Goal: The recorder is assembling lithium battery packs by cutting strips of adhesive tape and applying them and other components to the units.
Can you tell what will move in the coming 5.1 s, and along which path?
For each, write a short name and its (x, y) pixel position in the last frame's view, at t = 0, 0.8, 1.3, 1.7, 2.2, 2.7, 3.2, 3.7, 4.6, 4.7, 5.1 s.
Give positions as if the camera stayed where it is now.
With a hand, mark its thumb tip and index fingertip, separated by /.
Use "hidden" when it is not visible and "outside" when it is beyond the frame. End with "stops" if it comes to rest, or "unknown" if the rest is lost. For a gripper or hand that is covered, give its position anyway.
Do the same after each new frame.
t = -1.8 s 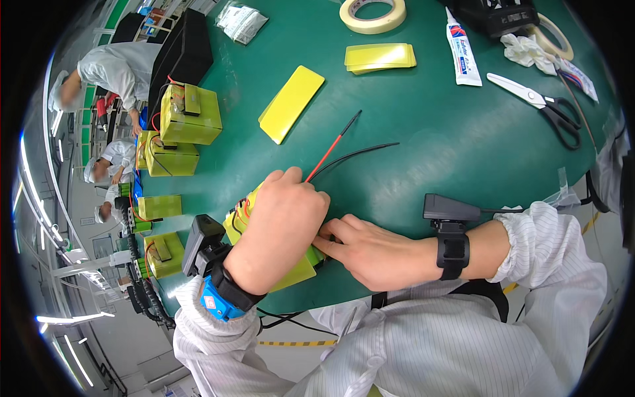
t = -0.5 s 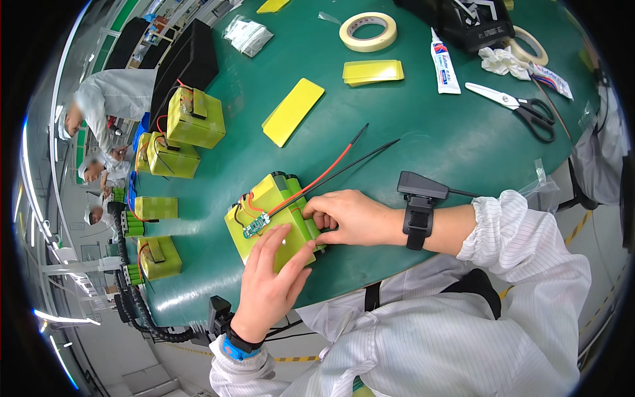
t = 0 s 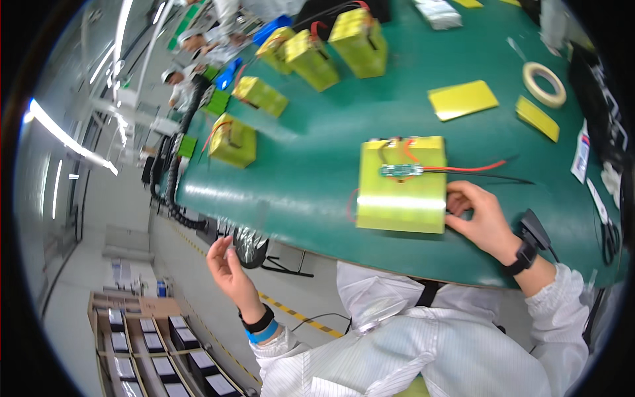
yellow-green battery pack with circuit board and wires: (402, 185) (435, 170) (418, 179) (404, 178) (413, 185) (397, 181) (403, 181) (407, 179) (399, 181) stops
clear adhesive tape strip: hidden (256, 230) hidden hidden hidden (440, 170) (453, 173) (453, 182) (404, 187) stops
left hand: (231, 249)/(223, 238) (248, 238)/(256, 237) (228, 242)/(229, 244) (409, 211)/(430, 190) (430, 186)/(453, 176) (406, 176)/(430, 166) (410, 173)/(448, 164) (399, 169)/(438, 133) (397, 171)/(431, 136) stops
right hand: (445, 219)/(447, 191) (467, 199)/(469, 178) (456, 210)/(456, 184) (437, 215)/(441, 190) (437, 213)/(434, 187) (459, 179)/(454, 176) (473, 174)/(477, 172) (467, 184)/(466, 194) (410, 191)/(413, 197) stops

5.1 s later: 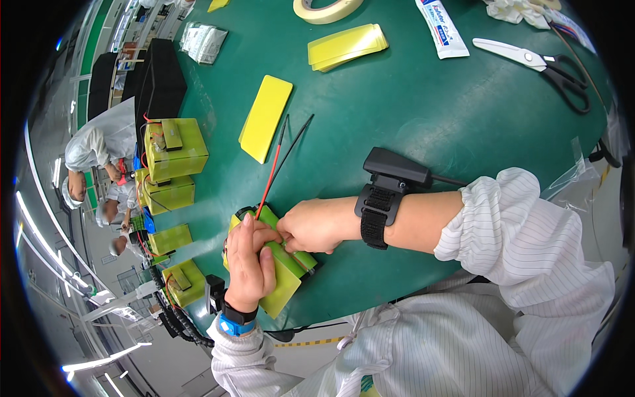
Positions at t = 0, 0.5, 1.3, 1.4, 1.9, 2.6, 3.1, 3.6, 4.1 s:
left hand: (264, 247)/(248, 211) (266, 244)/(258, 209) (267, 244)/(262, 210) (267, 243)/(263, 210) stops
right hand: (291, 250)/(300, 245) (293, 247)/(315, 252) (301, 250)/(327, 253) (300, 248)/(318, 246) (306, 236)/(302, 228) (306, 234)/(307, 234) (299, 238)/(317, 241) (299, 242)/(319, 241) (296, 247)/(319, 241)

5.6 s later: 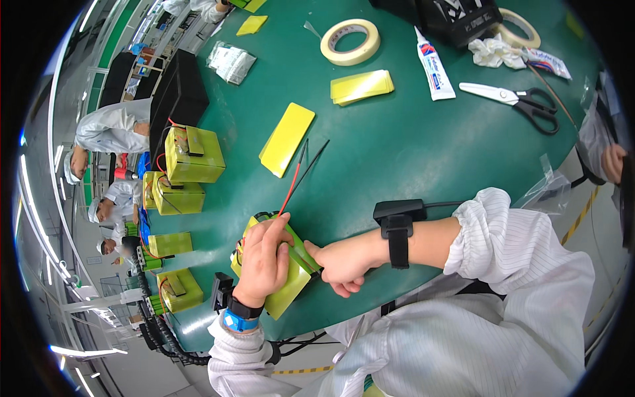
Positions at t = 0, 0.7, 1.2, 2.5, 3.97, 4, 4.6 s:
yellow-green battery pack with circuit board and wires: (276, 262) (276, 253) (279, 253) (330, 170) (277, 274) (278, 273) (282, 265)
left hand: (279, 245)/(284, 214) (242, 291)/(216, 272) (284, 312)/(267, 295) (250, 339)/(256, 340) (245, 340)/(255, 342) (245, 340)/(255, 342) (230, 359)/(238, 360)
right hand: (330, 273)/(312, 238) (320, 239)/(309, 234) (312, 232)/(307, 228) (344, 118)/(340, 122) (303, 286)/(294, 284) (305, 286)/(296, 283) (282, 268)/(282, 265)

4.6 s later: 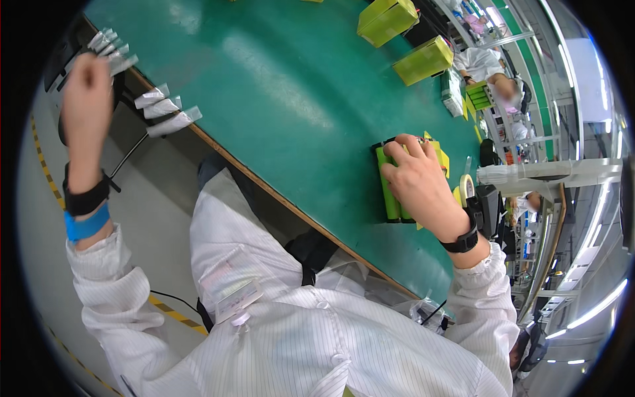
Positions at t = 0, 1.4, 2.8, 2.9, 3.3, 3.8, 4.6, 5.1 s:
yellow-green battery pack with circuit board and wires: (405, 181) (413, 184) (412, 183) (412, 183) (412, 182) (412, 182) (414, 184) (421, 186)
left hand: (103, 56)/(99, 75) (383, 189)/(382, 196) (393, 194)/(386, 197) (394, 193)/(386, 197) (389, 192)/(381, 196) (390, 188)/(383, 194) (389, 193)/(369, 200) (379, 219)/(377, 196)
right hand: (394, 177)/(391, 174) (394, 170)/(392, 169) (394, 170)/(393, 166) (393, 171)/(392, 165) (393, 173)/(391, 165) (390, 169)/(389, 166) (386, 171)/(381, 165) (435, 164)/(435, 151)

